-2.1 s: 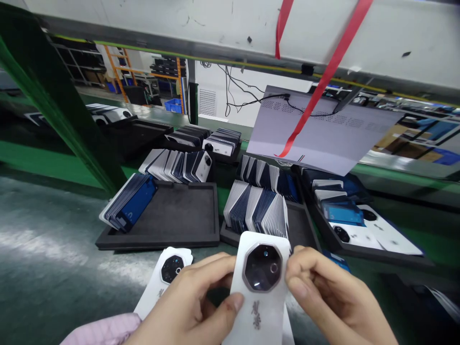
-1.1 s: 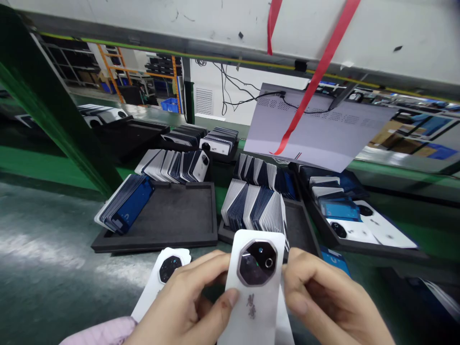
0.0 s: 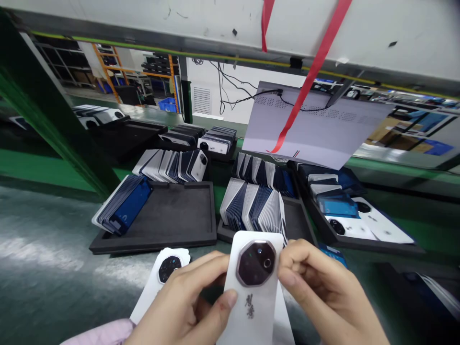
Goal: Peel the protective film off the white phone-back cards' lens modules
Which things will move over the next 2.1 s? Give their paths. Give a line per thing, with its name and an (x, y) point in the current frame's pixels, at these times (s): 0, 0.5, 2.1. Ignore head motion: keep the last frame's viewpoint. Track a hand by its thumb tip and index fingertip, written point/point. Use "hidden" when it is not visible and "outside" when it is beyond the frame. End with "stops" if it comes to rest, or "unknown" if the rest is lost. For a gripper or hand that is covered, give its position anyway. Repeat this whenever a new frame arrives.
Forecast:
right hand: (274, 258)/(278, 285) (270, 253)/(279, 279) (275, 310)/(269, 303)

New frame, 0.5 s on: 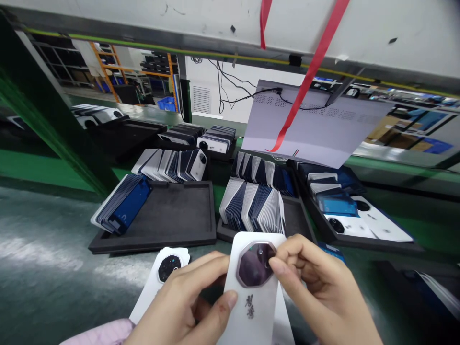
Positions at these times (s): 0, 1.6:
right hand: (269, 252)/(278, 277) (275, 308)/(269, 301)

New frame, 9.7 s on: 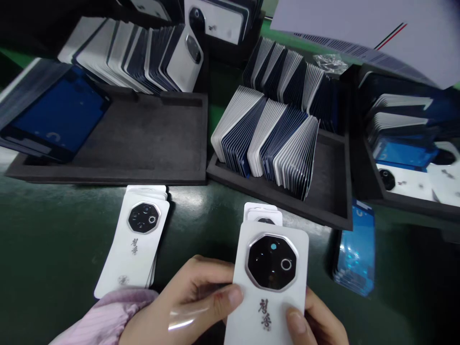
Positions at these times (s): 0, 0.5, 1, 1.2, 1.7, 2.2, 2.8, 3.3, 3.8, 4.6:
white phone-back card: (134, 247) (134, 247) (134, 247) (134, 247) (134, 247) (134, 247) (134, 247) (134, 247) (132, 251) (127, 260)
white phone-back card: (267, 301) (260, 283) (257, 280) (260, 284) (263, 289) (262, 290) (261, 289) (265, 294) (261, 262) (257, 297)
small clear plastic film: (190, 314) hidden hidden hidden (291, 278) (292, 278) hidden hidden hidden hidden
left hand: (247, 289)/(252, 320) (244, 270)/(234, 303) (242, 274)/(231, 298) (243, 272)/(230, 298) (247, 279)/(235, 305) (245, 281)/(225, 304) (246, 286)/(233, 314) (240, 273)/(246, 289) unknown

